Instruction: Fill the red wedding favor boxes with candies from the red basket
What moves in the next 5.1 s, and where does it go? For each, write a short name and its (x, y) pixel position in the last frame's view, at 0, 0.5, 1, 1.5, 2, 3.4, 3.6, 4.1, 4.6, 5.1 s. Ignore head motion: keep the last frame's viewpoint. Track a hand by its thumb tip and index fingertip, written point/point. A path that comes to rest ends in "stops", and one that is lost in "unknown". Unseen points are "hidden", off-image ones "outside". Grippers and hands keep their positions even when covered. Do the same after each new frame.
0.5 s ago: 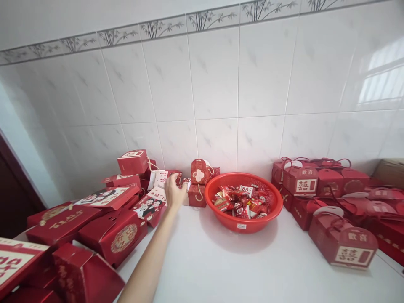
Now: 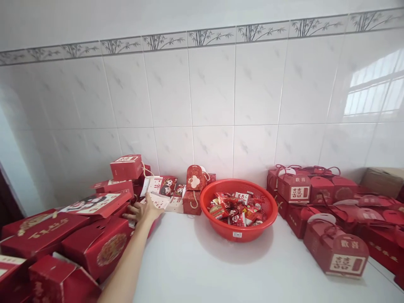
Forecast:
red and cream favor box with bride and groom: (149, 206) (204, 208) (243, 249) (231, 259) (230, 266) stops
bunch of red and white wrapped candies: hidden hidden hidden hidden hidden hidden (241, 205) (234, 193) (235, 195) (234, 197)
left hand: (164, 207)/(147, 191) (213, 204)/(190, 171) (257, 259)/(235, 206) (229, 221)/(225, 235) (233, 223)/(232, 234) (235, 228)/(235, 221) unknown

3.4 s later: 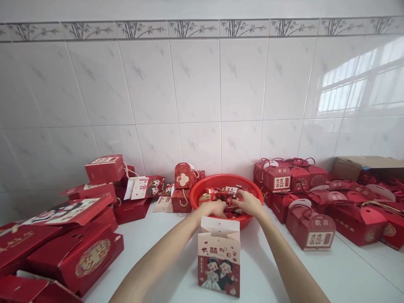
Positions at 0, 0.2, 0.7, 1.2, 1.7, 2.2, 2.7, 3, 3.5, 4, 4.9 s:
bunch of red and white wrapped candies: hidden (230, 199) (223, 189) (223, 191) (223, 193) (225, 192) (226, 192) (247, 181) (244, 186) (237, 189) (241, 188)
right hand: (234, 200)/(235, 199) (235, 190)/(236, 196) (230, 193)/(230, 191) (228, 199)/(231, 192) (232, 203)/(232, 193) (232, 197)/(233, 188) (228, 193)/(227, 191) (243, 181)/(248, 183) (242, 182)/(244, 182) (237, 185)/(236, 184) (241, 180)/(244, 183)

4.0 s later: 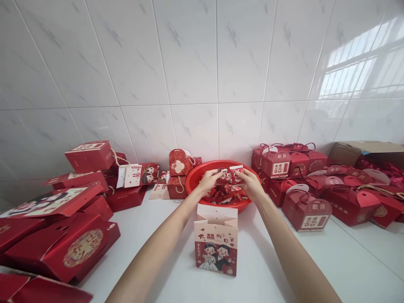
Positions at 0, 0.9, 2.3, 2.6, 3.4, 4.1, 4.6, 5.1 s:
bunch of red and white wrapped candies: (234, 175) (238, 174) (238, 172) (241, 173) (243, 175) (241, 174) (236, 174) (224, 186)
left hand: (227, 172)/(227, 176) (222, 199)/(227, 187) (227, 171)/(228, 165) (226, 169)/(225, 165) (224, 195)/(230, 190) (229, 172)/(229, 169) (225, 167)/(224, 165) (200, 182)/(204, 176)
right hand: (234, 171)/(233, 170) (238, 166)/(241, 169) (235, 171)/(239, 169) (236, 171)/(240, 169) (236, 170)/(240, 169) (238, 169)/(242, 168) (233, 171)/(236, 168) (221, 195)/(216, 186)

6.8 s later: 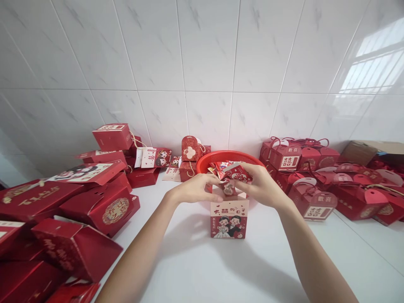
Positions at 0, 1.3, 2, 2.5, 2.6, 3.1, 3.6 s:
left hand: (224, 201)/(229, 191) (220, 211)/(228, 195) (223, 209)/(228, 195) (222, 209)/(229, 191) (222, 208)/(229, 191) (222, 196)/(231, 177) (217, 193)/(226, 196)
right hand: (232, 179)/(228, 176) (230, 188)/(225, 188) (243, 196)/(227, 183) (239, 199)/(225, 183) (240, 205)/(225, 190) (244, 194)/(234, 172) (247, 193)/(239, 189)

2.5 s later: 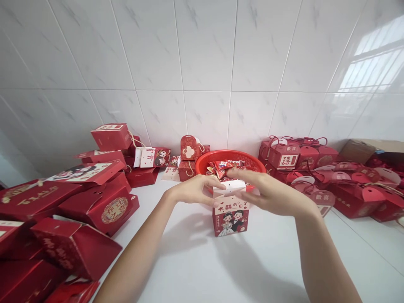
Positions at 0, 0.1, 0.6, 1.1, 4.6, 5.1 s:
red and cream favor box with bride and groom: (230, 212) (231, 213) (231, 210) (231, 210) (378, 217) (378, 217)
left hand: (220, 207)/(228, 190) (221, 207)/(228, 190) (221, 195)/(230, 176) (216, 192)/(225, 195) (153, 158)/(142, 154) (145, 153)/(147, 151)
right hand: (238, 198)/(224, 182) (238, 203)/(224, 189) (242, 193)/(232, 171) (245, 192)/(238, 188) unknown

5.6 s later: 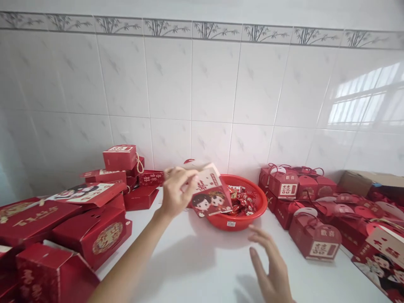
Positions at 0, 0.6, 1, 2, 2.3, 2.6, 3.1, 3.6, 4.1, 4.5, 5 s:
red and cream favor box with two cartoon faces: (207, 192) (231, 252) (227, 246) (225, 251) stops
small bunch of red wrapped candies: hidden hidden hidden hidden (240, 189) (248, 181) (252, 181) (257, 181) (256, 181) (255, 182) (251, 184)
left hand: (197, 177)/(198, 178) (235, 239)/(238, 248) (230, 207)/(232, 207) (233, 213)/(233, 213) (233, 212)/(233, 211) (232, 210)/(232, 208) (230, 210)/(232, 209) (233, 198)/(239, 197) (230, 199)/(234, 203) (232, 211)/(238, 202) (239, 187)/(239, 186)
right hand: (252, 252)/(246, 242) (236, 261)/(236, 241) unknown

